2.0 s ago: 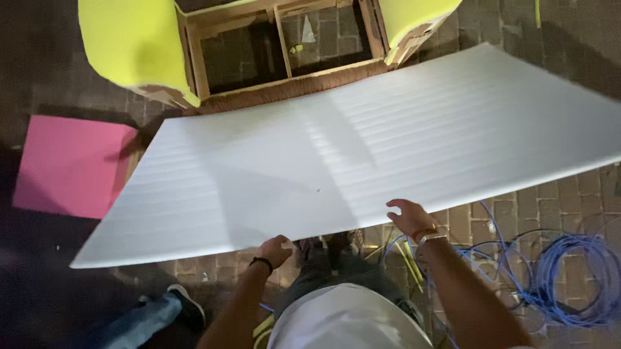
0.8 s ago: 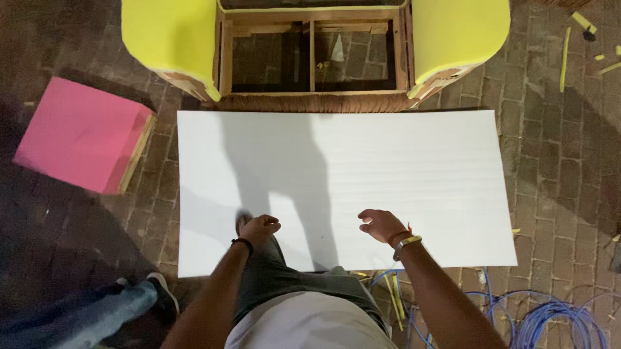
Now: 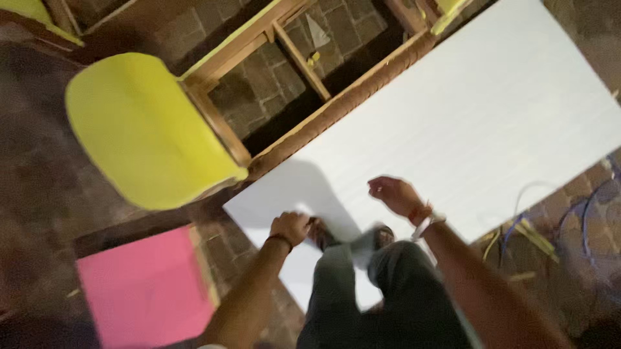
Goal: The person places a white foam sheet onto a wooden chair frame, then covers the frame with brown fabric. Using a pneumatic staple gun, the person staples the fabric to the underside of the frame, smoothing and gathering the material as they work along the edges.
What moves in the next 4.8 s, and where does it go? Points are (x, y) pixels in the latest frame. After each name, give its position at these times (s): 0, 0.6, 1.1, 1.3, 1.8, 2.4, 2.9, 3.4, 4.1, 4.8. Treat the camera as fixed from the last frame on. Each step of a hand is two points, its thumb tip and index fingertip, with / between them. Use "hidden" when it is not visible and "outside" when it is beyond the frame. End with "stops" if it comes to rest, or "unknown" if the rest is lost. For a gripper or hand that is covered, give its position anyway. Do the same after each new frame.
left hand: (307, 225)/(304, 223) (321, 139)/(302, 120) (331, 138)/(322, 112) (332, 132)/(327, 108) (303, 145)/(301, 125) (303, 148)/(298, 131) (308, 133)/(301, 114) (302, 133)/(297, 122) (309, 131)/(307, 124) (278, 199)/(277, 194)
right hand: (368, 192)/(367, 184) (345, 161)/(345, 152) (336, 155)/(336, 145) (337, 151)/(338, 141) (332, 141)/(335, 129) (295, 119)/(312, 97) (313, 107)/(335, 86) (330, 95)/(348, 101) (283, 140)/(278, 135) (286, 171)/(285, 175)

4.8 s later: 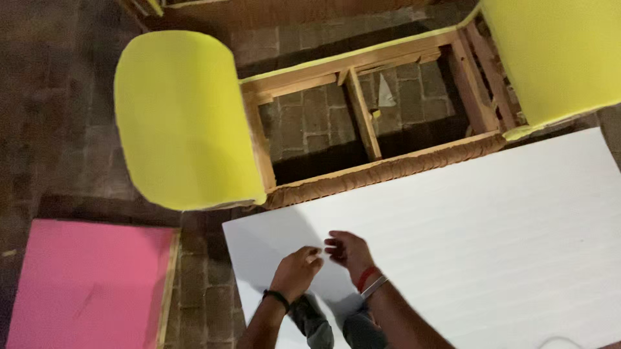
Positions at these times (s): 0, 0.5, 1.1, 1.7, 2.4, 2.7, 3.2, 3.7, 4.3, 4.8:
wooden chair frame with yellow foam: (359, 114) (359, 114) (356, 120) (318, 144) (297, 144) (302, 155) (275, 203) (283, 229) (309, 267) (324, 272)
left hand: (319, 263)/(316, 255) (247, 256)/(245, 251) (186, 164)/(177, 142) (171, 85)/(167, 83) (157, 86)/(160, 92) (133, 142)/(134, 146) outside (217, 248)/(245, 232) (246, 314)/(278, 300) (233, 317)/(270, 300)
right hand: (335, 234)/(330, 237) (330, 228)/(326, 233) (254, 174)/(263, 177) (195, 189)/(232, 192) (175, 216)/(210, 220) (189, 278)/(225, 277) outside outside outside outside

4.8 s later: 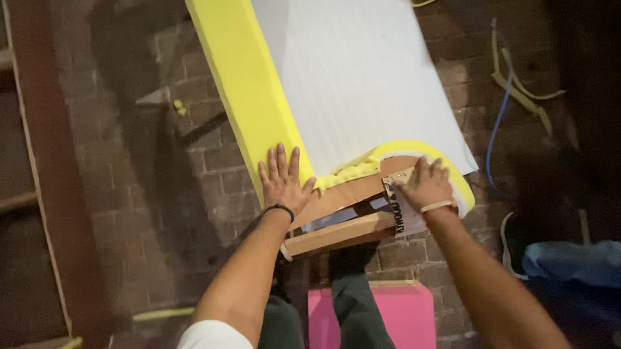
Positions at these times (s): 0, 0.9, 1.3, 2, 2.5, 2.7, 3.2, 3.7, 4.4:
wooden chair frame with yellow foam: (262, 102) (254, 76) (263, 94) (281, 107) stops
left hand: (313, 179)/(295, 149) (308, 244)/(303, 191) (293, 256)/(297, 204) outside outside outside outside outside outside
right hand: (395, 185)/(425, 158) (332, 297)/(346, 286) outside outside outside outside outside outside outside

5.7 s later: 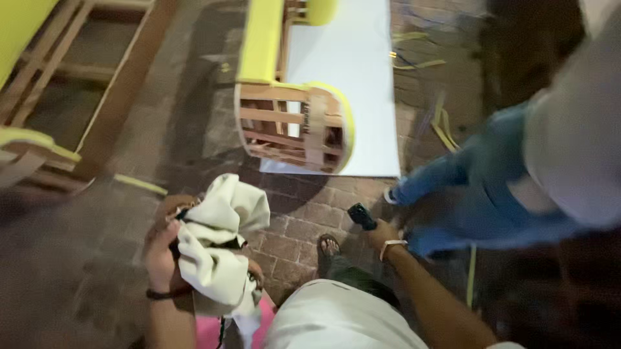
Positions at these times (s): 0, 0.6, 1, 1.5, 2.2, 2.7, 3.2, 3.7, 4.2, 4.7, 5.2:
brown gathered fabric with cream backing: (215, 247) (161, 145) (166, 76) (198, 60) (211, 45) (274, 32) (283, 20) (279, 29) (266, 14) (273, 26) (265, 13)
blue pneumatic staple gun: (363, 217) (302, 126) (310, 101) (316, 98) (300, 96) stops
left hand: (174, 221)/(186, 212) (118, 123)/(128, 115) (147, 55)/(156, 49) (175, 39)/(186, 31) (183, 13)/(196, 17) (205, 39)/(216, 40) outside outside outside outside outside
right hand: (362, 231)/(366, 230) (301, 147)/(311, 145) (308, 120)/(319, 120) (308, 119)/(323, 119) (220, 21)/(200, 9) outside (263, 12)/(269, 11) outside/(278, 1) outside outside outside

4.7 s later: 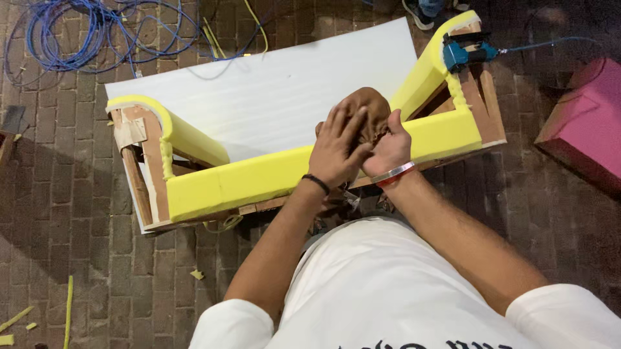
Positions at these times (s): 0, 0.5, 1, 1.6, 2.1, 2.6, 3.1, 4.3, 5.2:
brown gathered fabric with cream backing: (361, 126) (353, 137) (362, 133) (374, 154) (340, 156) (376, 170) (361, 167) (403, 164) (369, 158)
left hand: (371, 146)/(361, 107) (300, 125)/(288, 112) (346, 165)/(346, 152) (338, 119)/(339, 125) (327, 100)/(326, 115) (322, 148)/(310, 129) (375, 143)/(373, 146) (428, 148)/(416, 150) (425, 148)/(413, 152)
right hand: (399, 106)/(357, 99) (418, 90)/(364, 90) (422, 74)/(364, 83) (384, 156)/(383, 151) (379, 176)/(371, 164) (386, 143)/(383, 135) (387, 184)/(378, 166) (452, 167)/(448, 156) (471, 137)/(465, 140)

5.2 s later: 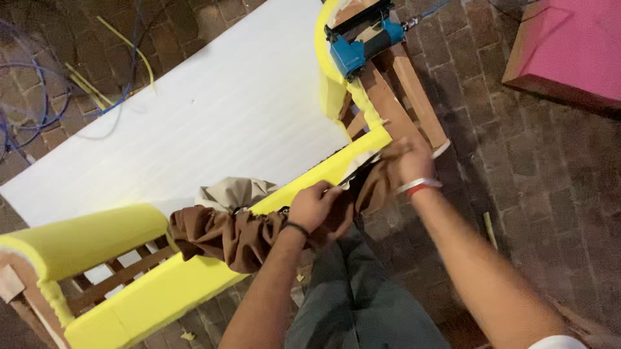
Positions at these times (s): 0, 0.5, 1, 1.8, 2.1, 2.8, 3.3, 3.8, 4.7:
brown gathered fabric with cream backing: (277, 218) (307, 193) (307, 184) (327, 188) (325, 187) (320, 179) (322, 179) stops
left hand: (338, 190)/(330, 193) (309, 177)/(302, 181) (353, 144)/(341, 140) (368, 153)/(348, 161) (371, 130)/(373, 130) (383, 115)/(386, 113) (391, 143)/(377, 120) (400, 145)/(381, 119) (405, 146)/(379, 123)
right hand: (402, 139)/(397, 143) (387, 122)/(390, 119) (369, 114)/(369, 116) (402, 155)/(394, 149) (395, 149)/(391, 145) (407, 153)/(404, 142) (407, 152)/(398, 131) (405, 155)/(409, 128) (389, 121)/(385, 107)

